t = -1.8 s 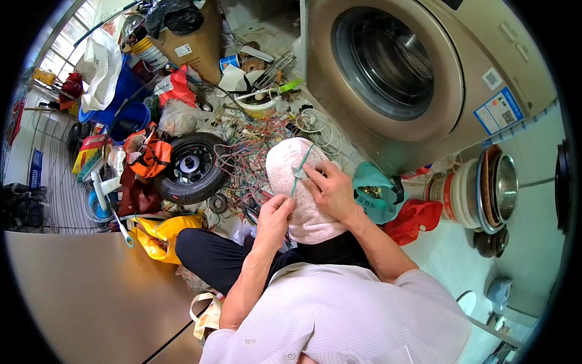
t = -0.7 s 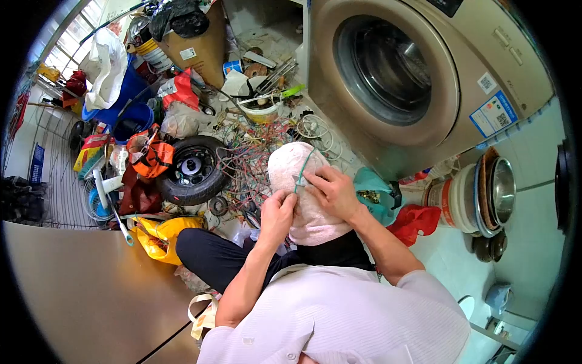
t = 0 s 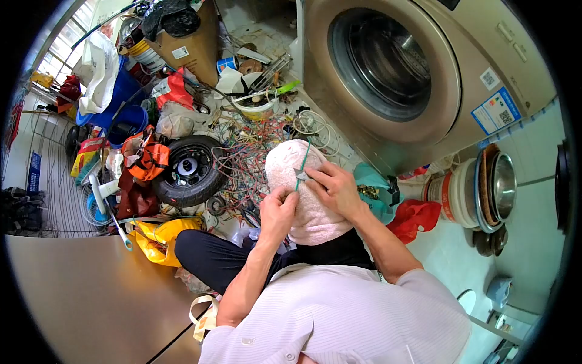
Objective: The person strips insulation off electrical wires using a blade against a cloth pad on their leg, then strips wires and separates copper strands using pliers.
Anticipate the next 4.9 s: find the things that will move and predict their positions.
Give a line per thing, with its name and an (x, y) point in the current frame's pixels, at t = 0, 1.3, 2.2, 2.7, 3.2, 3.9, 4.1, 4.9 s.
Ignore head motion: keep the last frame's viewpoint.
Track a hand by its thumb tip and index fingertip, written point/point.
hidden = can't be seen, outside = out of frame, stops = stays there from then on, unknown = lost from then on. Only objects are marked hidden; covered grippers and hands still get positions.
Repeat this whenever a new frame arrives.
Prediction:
left hand: (295, 193)/(295, 199) (298, 183)/(298, 191) (300, 192)/(301, 195) (299, 195)/(302, 204) (298, 196)/(302, 201) (293, 207)/(296, 214) (297, 197)/(298, 202) (298, 200)/(300, 203)

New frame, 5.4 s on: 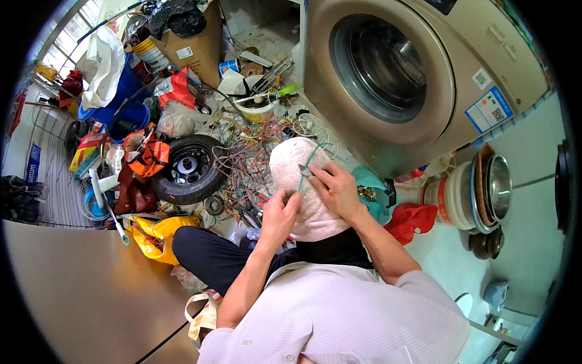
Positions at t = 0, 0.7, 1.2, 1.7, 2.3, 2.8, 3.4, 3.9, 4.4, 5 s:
left hand: (296, 196)/(296, 200) (296, 186)/(297, 194) (296, 186)/(296, 195) (296, 192)/(298, 195) (298, 190)/(296, 191) (299, 183)/(296, 184) (295, 196)/(292, 197) (297, 193)/(293, 194) (295, 200)/(295, 204) (300, 186)/(300, 195)

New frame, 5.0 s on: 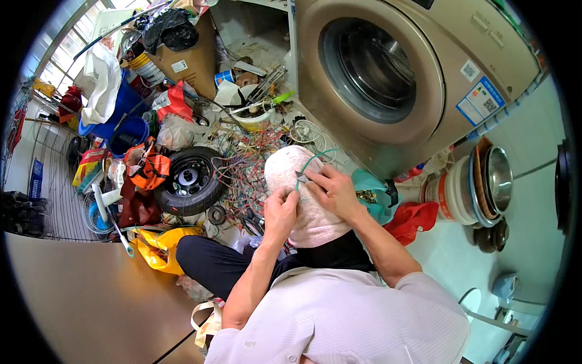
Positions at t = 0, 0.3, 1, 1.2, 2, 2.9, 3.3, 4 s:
metal utility knife: (309, 179) (310, 180) (310, 182) (310, 181) (311, 194) (313, 180) stops
left hand: (296, 192)/(297, 201) (296, 196)/(297, 204) (295, 196)/(296, 201) (294, 206)/(296, 211) (295, 195)/(297, 201) (299, 194)/(299, 198) (297, 206)/(295, 212) (297, 203)/(300, 207)
right hand: (311, 186)/(308, 174) (309, 188)/(308, 176) (311, 187)/(309, 176) (311, 188)/(309, 175) (313, 199)/(307, 186) (315, 187)/(313, 173) stops

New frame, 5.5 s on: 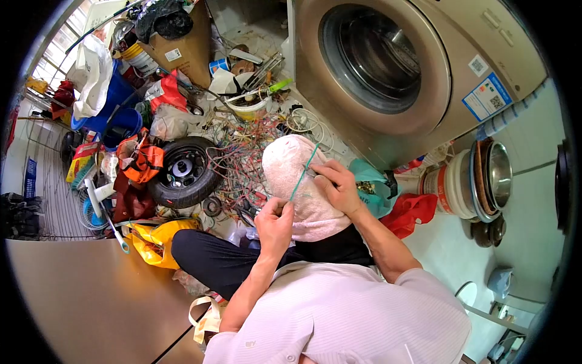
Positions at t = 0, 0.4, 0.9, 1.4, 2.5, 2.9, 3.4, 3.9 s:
green insulated wire: (299, 180) (296, 187) (294, 200) (292, 204) (301, 197) (302, 186) (295, 203) (280, 214)
left hand: (290, 205)/(289, 210) (291, 204)/(289, 207) (292, 215)/(289, 219) (297, 211)/(293, 209) (299, 202)/(296, 205) (301, 190)/(297, 196) (293, 209)/(291, 214) (282, 222)/(286, 227)

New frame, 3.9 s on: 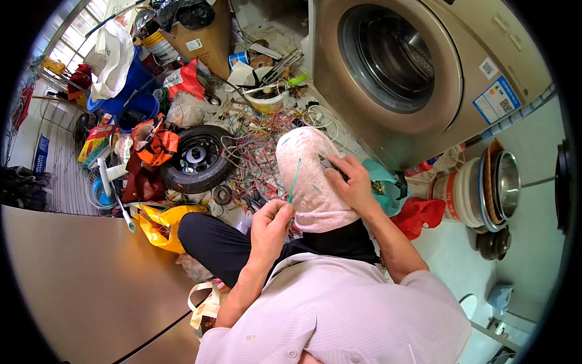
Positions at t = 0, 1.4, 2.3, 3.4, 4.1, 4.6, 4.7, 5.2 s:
green insulated wire: (290, 199) (230, 188) (233, 183) (301, 174) (289, 169) (294, 154) (301, 144) (299, 152)
metal utility knife: (332, 167) (302, 183) (290, 124) (315, 128) (313, 72) (332, 36) (328, 31) (314, 134)
left hand: (292, 207)/(295, 212) (183, 153)/(194, 151) (175, 216)/(181, 213) (297, 186)/(298, 187) (274, 235)/(275, 234) (268, 224)/(272, 227) (275, 210)/(279, 212) (294, 168)/(293, 174)
right hand: (328, 173)/(330, 158) (289, 186)/(283, 196) (276, 113)/(275, 114) (304, 125)/(301, 129) (298, 75)/(301, 78) (319, 40)/(324, 45) (321, 37)/(329, 40) (317, 130)/(317, 130)

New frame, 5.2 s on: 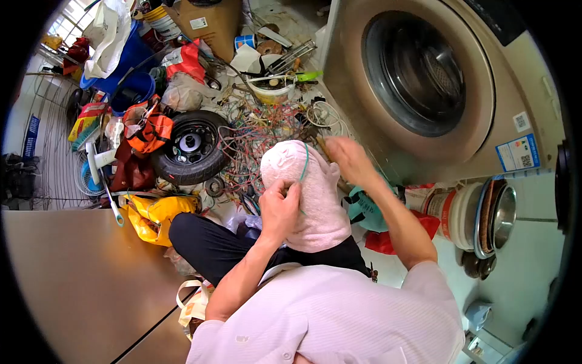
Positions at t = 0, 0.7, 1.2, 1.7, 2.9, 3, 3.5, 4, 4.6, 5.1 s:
green insulated wire: (306, 167) (297, 166) (297, 169) (295, 175) (288, 198) (287, 201) (283, 213) (284, 214) (291, 196) (308, 183)
metal utility knife: (325, 147) (305, 175) (306, 175) (304, 179) (304, 186) (305, 185) (307, 184) (310, 186) (314, 184) (320, 183)
left hand: (298, 185)/(296, 189) (292, 183)/(287, 184) (290, 192)/(286, 194) (286, 202)/(289, 203) (273, 231)/(276, 235) (272, 237)/(274, 240) (262, 261)/(264, 265) (252, 281)/(255, 285) (262, 252)/(264, 249) (293, 198)/(282, 177)
right hand: (329, 145)/(327, 142) (306, 182)/(305, 169) (305, 181)/(304, 167) (303, 186)/(302, 172) (306, 191)/(303, 177) (306, 190)/(304, 177) (307, 193)/(306, 179) (311, 194)/(309, 180) (317, 190)/(316, 176) (321, 189)/(320, 174)

